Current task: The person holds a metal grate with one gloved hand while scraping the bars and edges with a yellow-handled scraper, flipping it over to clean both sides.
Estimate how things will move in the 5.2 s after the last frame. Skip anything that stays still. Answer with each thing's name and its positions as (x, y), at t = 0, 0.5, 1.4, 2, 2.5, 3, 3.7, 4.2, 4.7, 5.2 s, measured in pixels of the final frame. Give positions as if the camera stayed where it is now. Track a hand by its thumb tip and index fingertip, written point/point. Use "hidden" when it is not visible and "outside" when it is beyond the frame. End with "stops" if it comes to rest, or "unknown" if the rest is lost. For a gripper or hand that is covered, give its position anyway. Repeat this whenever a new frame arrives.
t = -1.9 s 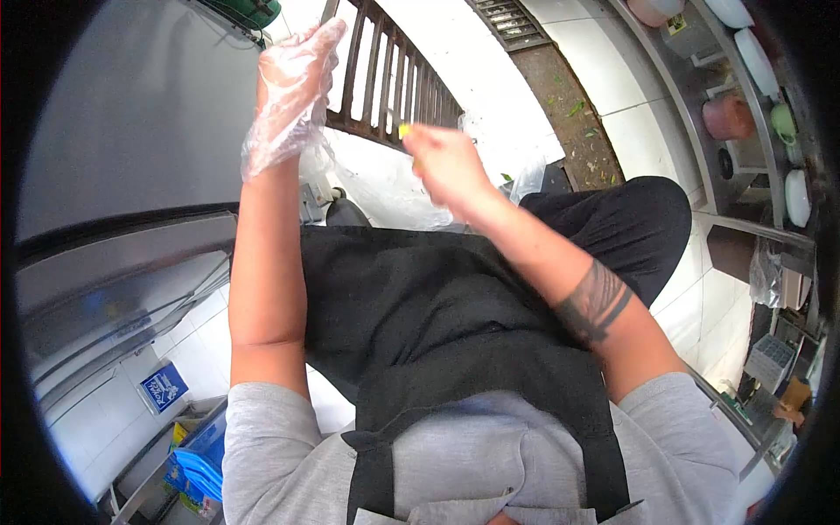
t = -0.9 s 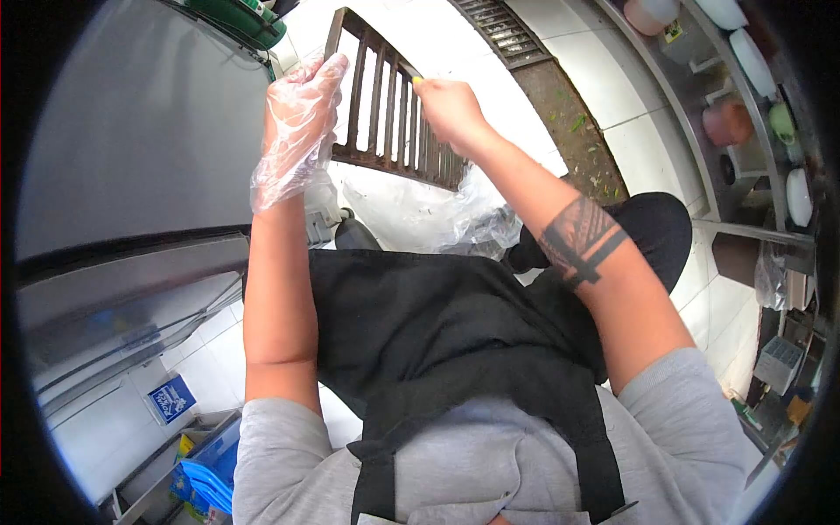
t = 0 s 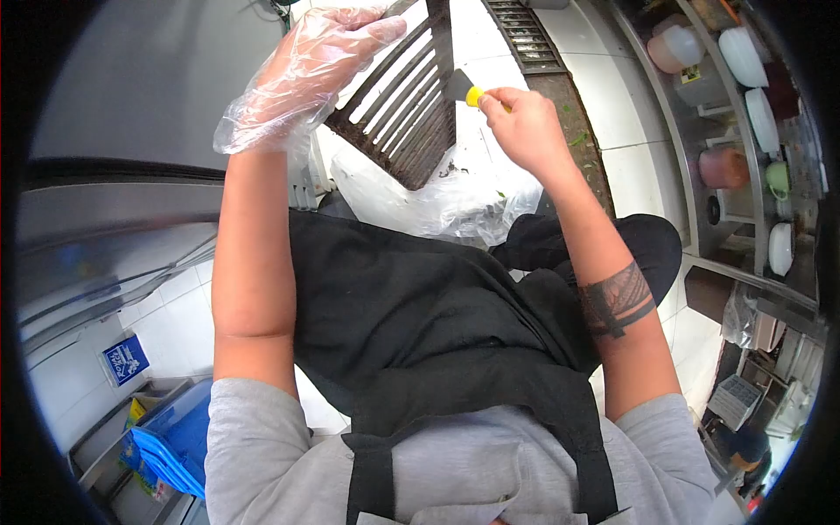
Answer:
yellow-handled scraper: (474, 96) (487, 82) (461, 41) (459, 19) (441, 9) (452, 12) (468, 17) (463, 25) (502, 27) hidden
left hand: (408, 27)/(384, 39) (399, 20)/(400, 36) (404, 17)/(388, 30) (402, 15)/(405, 30) (403, 14)/(403, 33) unknown
right hand: (486, 100)/(487, 98) (498, 102)/(500, 84) (491, 65)/(478, 37) (499, 30)/(495, 24) outside unknown

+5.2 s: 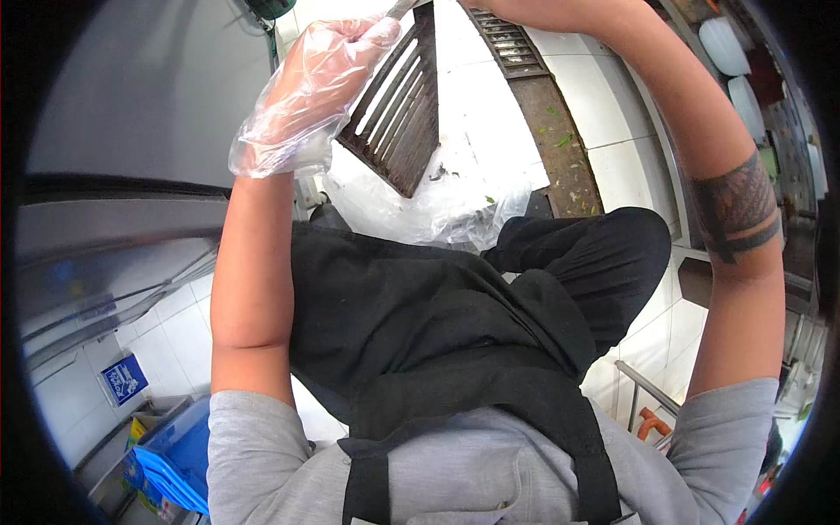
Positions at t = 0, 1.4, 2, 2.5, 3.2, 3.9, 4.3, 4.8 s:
rusty metal grate: (396, 105) (399, 103) (410, 102) (447, 125) (393, 109) (392, 104) (395, 104) (402, 109)
yellow-handled scraper: hidden (458, 9) (482, 11) (484, 41) (485, 77) (460, 47) (475, 59) (472, 54)
left hand: (405, 31)/(388, 45) (409, 29)/(396, 47) (423, 30)/(404, 51) (479, 78)/(462, 83) (377, 20)/(359, 52) (383, 24)/(369, 52) (388, 23)/(381, 45) (406, 25)/(401, 57)
right hand: outside (486, 18)/(493, 11) (501, 7)/(520, 18) (520, 103)/(523, 105) (494, 93)/(498, 78) (466, 64)/(465, 41) (491, 74)/(482, 52) (488, 54)/(487, 52)

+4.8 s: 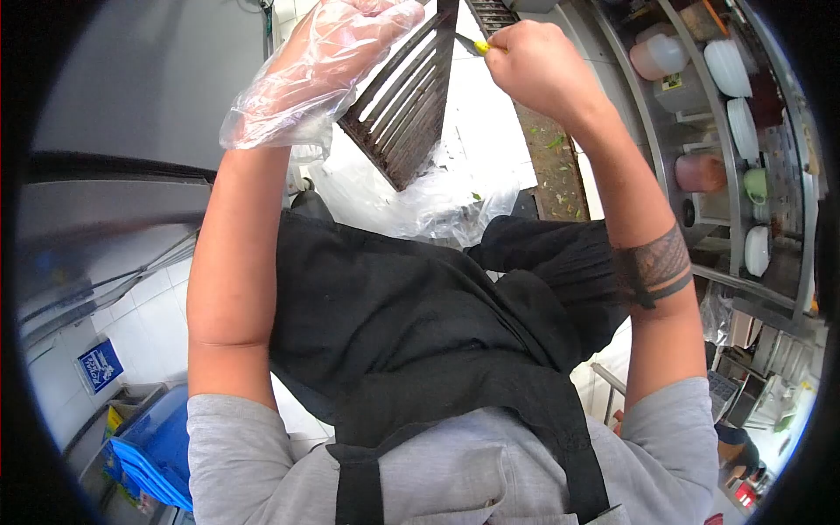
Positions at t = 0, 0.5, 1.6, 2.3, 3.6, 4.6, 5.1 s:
rusty metal grate: (406, 97) (404, 103) (399, 92) (397, 87) (412, 89) (407, 88) (462, 100)
yellow-handled scraper: (482, 47) (473, 48) (476, 65) (465, 53) (462, 34) (481, 58) (487, 86)
left hand: (422, 8)/(410, 41) (433, 10)/(426, 45) (389, 0)/(367, 29) (398, 7)/(383, 29) (405, 10)/(387, 35) (407, 14)/(394, 27) (469, 26)/(458, 45)
right hand: (500, 49)/(497, 47) (488, 54)/(496, 54) (488, 70)/(488, 65) (494, 66)/(481, 50) (489, 40)/(483, 40) (512, 69)/(492, 53) (499, 101)/(501, 86)

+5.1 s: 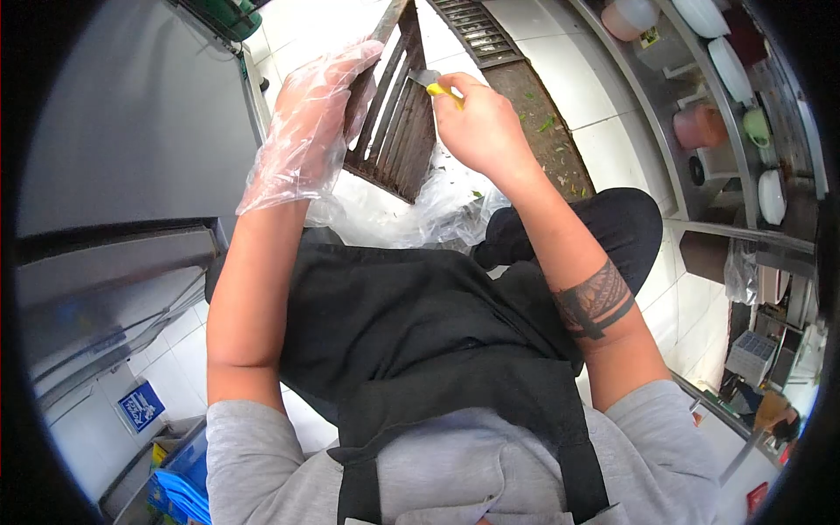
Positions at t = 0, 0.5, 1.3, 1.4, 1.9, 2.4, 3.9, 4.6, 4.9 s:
rusty metal grate: (392, 113) (407, 134) (415, 133) (414, 132) (406, 134) (383, 132) (357, 151) (356, 142) (350, 139)
yellow-handled scraper: (434, 88) (430, 123) (421, 112) (419, 109) (416, 106) (388, 113) (384, 126) (383, 119) (373, 115)
left hand: (378, 44)/(378, 63) (362, 81)/(373, 99) (374, 86)/(382, 106) (377, 88)/(381, 103) (378, 89)/(358, 72) (350, 91)/(330, 77) (317, 104)/(318, 91) (311, 98)/(314, 90) (302, 96)/(306, 91)
right hand: (447, 100)/(451, 85) (424, 138)/(421, 141) (426, 123)/(417, 134) (425, 118)/(418, 132) (421, 116)/(413, 123) (390, 128)/(395, 109) (384, 135)/(393, 147) (378, 130)/(395, 130) (373, 129)/(387, 119)

